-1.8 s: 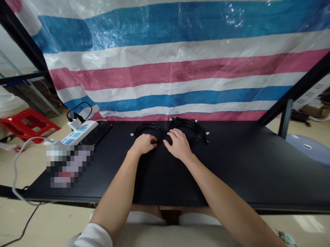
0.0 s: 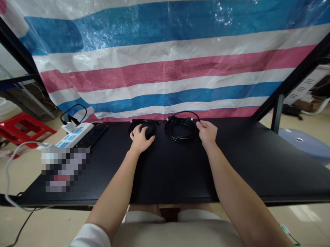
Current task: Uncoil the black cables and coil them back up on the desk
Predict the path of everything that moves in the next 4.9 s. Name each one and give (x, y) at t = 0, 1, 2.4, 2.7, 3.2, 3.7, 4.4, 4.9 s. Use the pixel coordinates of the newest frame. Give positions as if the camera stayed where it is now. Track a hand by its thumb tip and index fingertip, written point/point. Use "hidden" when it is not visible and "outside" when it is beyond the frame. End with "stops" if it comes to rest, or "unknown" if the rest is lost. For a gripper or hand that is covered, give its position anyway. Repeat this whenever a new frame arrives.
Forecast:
black cable: (183, 126) (171, 123) (170, 125) (170, 124) (168, 117) (171, 118) (180, 114) (181, 112)
right hand: (195, 122)/(196, 122) (201, 127)/(199, 126) (255, 125)/(239, 130) (248, 136)/(244, 135) (231, 120)/(238, 120) (210, 118)/(227, 118) (226, 110)/(216, 120) (202, 117)/(217, 121)

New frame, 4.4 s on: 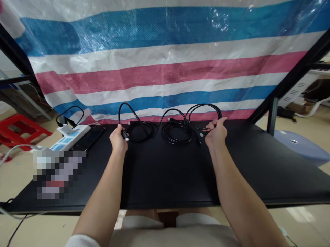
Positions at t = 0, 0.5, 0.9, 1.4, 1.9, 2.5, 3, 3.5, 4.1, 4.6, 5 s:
black cable: (178, 117) (178, 115) (182, 117) (184, 118) (183, 118) (177, 125) (169, 130) (163, 135) (163, 137) (149, 134) (138, 129)
left hand: (120, 120)/(120, 129) (111, 123)/(111, 130) (112, 120)/(113, 132) (113, 121)/(114, 133) (138, 122)/(138, 133) (159, 133)/(155, 141) (165, 133)/(161, 137) (149, 127)/(150, 135) (160, 137)/(153, 130) (142, 128)/(137, 129) (135, 134)/(129, 126)
right hand: (224, 113)/(214, 123) (200, 119)/(215, 123) (182, 126)/(213, 119) (201, 118)/(206, 125) (172, 132)/(190, 127) (194, 115)/(193, 130) (187, 121)/(186, 138) (167, 134)/(173, 134) (171, 131)/(174, 133) (161, 133)/(164, 135) (149, 128)/(149, 130)

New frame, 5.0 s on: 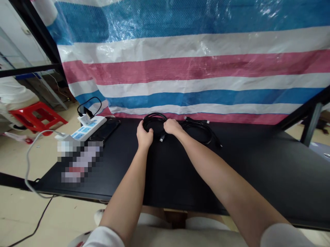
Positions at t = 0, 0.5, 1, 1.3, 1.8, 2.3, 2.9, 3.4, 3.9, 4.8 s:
black cable: (198, 131) (198, 131) (198, 131) (201, 130) (210, 125) (204, 128) (192, 126) (195, 119) (196, 120) (200, 124)
left hand: (151, 129)/(146, 120) (159, 136)/(161, 134) (164, 136)/(166, 132) (165, 135)/(164, 130) (172, 132)/(165, 122) (169, 129)/(167, 132) (154, 127)/(154, 123) (142, 118)/(145, 122) (130, 118)/(132, 120) (161, 115)/(160, 126)
right hand: (165, 124)/(165, 126) (165, 123)/(164, 125) (212, 128)/(210, 127) (211, 134)/(212, 134) (220, 122)/(218, 125) (231, 127)/(219, 130) (221, 129)/(219, 129) (249, 126)/(239, 126) (253, 125)/(249, 127) (200, 125)/(210, 129)

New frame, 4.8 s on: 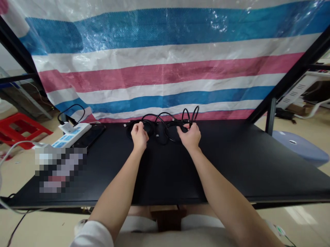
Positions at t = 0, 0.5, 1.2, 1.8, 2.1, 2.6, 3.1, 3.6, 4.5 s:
black cable: (170, 123) (170, 122) (169, 131) (168, 134) (167, 132) (164, 132) (147, 134) (139, 129) (142, 127)
left hand: (140, 118)/(141, 128) (146, 123)/(146, 136) (155, 125)/(161, 127) (162, 128)/(160, 130) (157, 120)/(152, 131) (153, 118)/(151, 128) (137, 121)/(135, 127) (138, 133)/(132, 124) (143, 138)/(149, 135)
right hand: (178, 125)/(187, 128) (164, 133)/(177, 133) (178, 126)/(185, 135) (173, 124)/(182, 132) (170, 128)/(174, 132) (172, 126)/(171, 138) (157, 134)/(158, 132) (146, 127)/(145, 127) (186, 125)/(184, 127)

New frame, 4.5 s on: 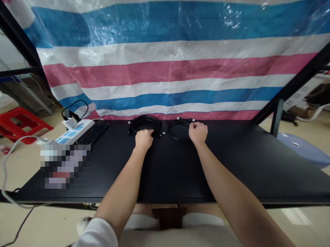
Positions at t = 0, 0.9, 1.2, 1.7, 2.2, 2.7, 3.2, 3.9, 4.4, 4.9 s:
black cable: (181, 130) (185, 130) (187, 129) (185, 138) (171, 136) (159, 144) (173, 123) (171, 126) (182, 126) (186, 126)
left hand: (148, 136)/(153, 133) (151, 131)/(155, 128) (156, 130)/(153, 124) (166, 132)/(169, 130) (140, 114)/(144, 130) (136, 115)/(143, 126) unknown
right hand: (191, 124)/(189, 126) (196, 132)/(195, 129) (200, 121)/(199, 120) (187, 123)/(187, 124) (195, 125)/(194, 121) (180, 138)/(178, 138) (233, 119)/(222, 128) (188, 121)/(193, 128) (195, 116)/(194, 125) (187, 123)/(195, 127)

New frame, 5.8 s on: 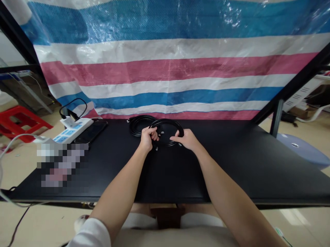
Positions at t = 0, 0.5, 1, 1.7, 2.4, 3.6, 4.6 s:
black cable: (142, 125) hidden hidden hidden (185, 125) hidden hidden
black cable: (167, 132) (153, 128) (143, 122) (145, 126) (183, 125) (189, 124) (187, 121)
left hand: (158, 126)/(150, 133) (144, 123)/(138, 128) (136, 127)/(129, 119) (130, 125)/(131, 126) (137, 130)/(139, 130) (146, 133)/(146, 135) (159, 128)/(161, 129)
right hand: (168, 137)/(176, 140) (163, 130)/(166, 131) (151, 123)/(151, 124) (143, 140)/(147, 134) (181, 138)/(185, 136) (206, 125)/(204, 125) (204, 122)/(199, 119)

